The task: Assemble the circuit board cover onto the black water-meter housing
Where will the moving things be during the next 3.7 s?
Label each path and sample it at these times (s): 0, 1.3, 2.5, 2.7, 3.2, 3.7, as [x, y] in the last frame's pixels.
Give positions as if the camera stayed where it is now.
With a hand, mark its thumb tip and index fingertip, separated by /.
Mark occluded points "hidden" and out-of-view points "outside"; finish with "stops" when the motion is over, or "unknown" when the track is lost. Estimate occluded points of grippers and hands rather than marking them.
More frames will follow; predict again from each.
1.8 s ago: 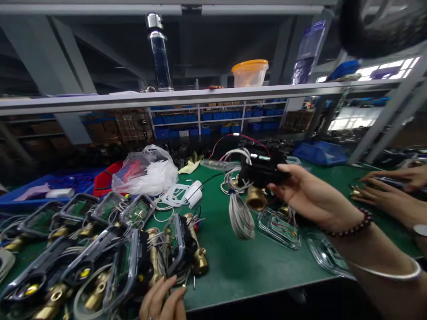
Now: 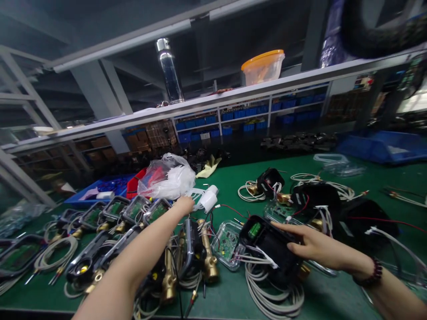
black water-meter housing with brass pipe and cables: [270, 248] [271, 238] [257, 251] [249, 246] [253, 252] [253, 252]
clear cover with green circuit board: [229, 244] [229, 244] [278, 315] outside outside outside
translucent white rubber gasket: hidden [276, 271] [311, 290] [283, 271] outside outside
right hand: [286, 246]/[265, 224] [303, 277]/[285, 268] [276, 233]/[264, 225] [274, 234]/[268, 220] outside outside

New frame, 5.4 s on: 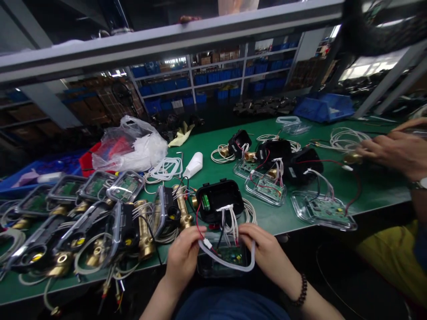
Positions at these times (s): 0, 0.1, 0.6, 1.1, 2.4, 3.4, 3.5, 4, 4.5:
translucent white rubber gasket: [227, 252] [224, 243] [224, 208] [224, 205] stops
left hand: [199, 239]/[204, 238] [192, 235]/[197, 236] [199, 205]/[202, 195] [198, 196]/[203, 195] [207, 221]/[203, 221] [218, 221]/[220, 217] [219, 221]/[223, 216] [216, 220]/[221, 217] [206, 224]/[195, 206]

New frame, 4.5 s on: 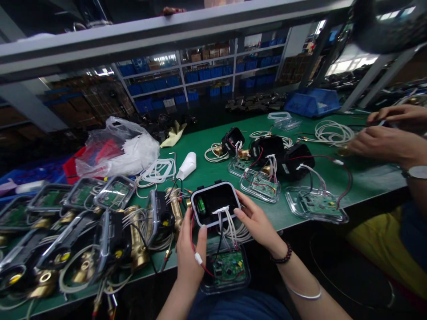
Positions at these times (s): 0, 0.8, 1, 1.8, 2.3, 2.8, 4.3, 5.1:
black water-meter housing with brass pipe and cables: [216, 205] [215, 204] [215, 204] [217, 202] [217, 202] [217, 202] [215, 216] [215, 211]
clear cover with green circuit board: [226, 268] [226, 268] [226, 268] [273, 234] [266, 201] [267, 209] [226, 225] [221, 217]
left hand: [201, 227]/[189, 209] [191, 200]/[191, 187] [197, 214]/[191, 194] [198, 212]/[207, 202] [201, 202]/[200, 215] [201, 205]/[201, 204] [199, 216]/[201, 199] [201, 216]/[202, 199]
right hand: [235, 208]/[233, 189] [229, 180]/[218, 177] [244, 201]/[237, 188] [261, 218]/[254, 212] [253, 224]/[248, 214] [252, 217]/[257, 195] [239, 238]/[221, 235] [241, 228]/[218, 222]

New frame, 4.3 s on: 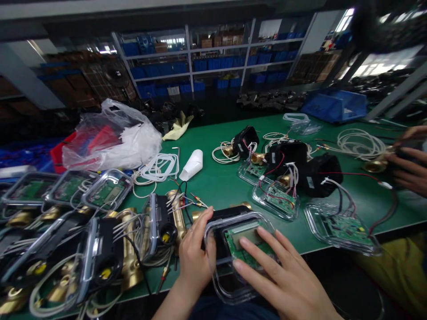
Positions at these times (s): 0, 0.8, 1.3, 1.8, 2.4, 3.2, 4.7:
black water-meter housing with brass pipe and cables: [230, 240] [229, 233] [227, 216] [230, 212] [230, 212] [230, 212] hidden
clear cover with green circuit board: [244, 254] [242, 246] [218, 192] [219, 193] [217, 186] [217, 187] [220, 198]
left hand: [207, 232]/[212, 212] [209, 232]/[212, 213] [203, 209]/[196, 191] [219, 223]/[221, 212] [224, 204]/[222, 196] [226, 216]/[227, 204] unknown
right hand: [262, 276]/[236, 265] [270, 268]/[236, 252] [237, 197]/[213, 189] [235, 194]/[212, 188] [232, 186]/[211, 180] [235, 184]/[215, 183] [228, 220]/[217, 190]

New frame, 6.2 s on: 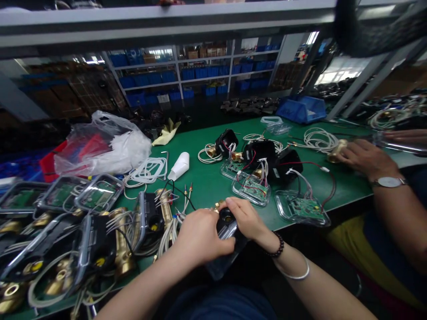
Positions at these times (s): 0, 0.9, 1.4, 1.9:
black water-meter housing with brass pipe and cables: [225, 236] [210, 249] [214, 249] [246, 258]
clear cover with green circuit board: [227, 251] [213, 257] [217, 256] [262, 256]
left hand: [230, 236]/[219, 228] [217, 256]/[203, 247] [206, 260]/[196, 245] [171, 252]/[172, 242]
right hand: [226, 200]/[218, 213] [198, 227]/[212, 233] [198, 241]/[211, 235] [266, 268]/[239, 232]

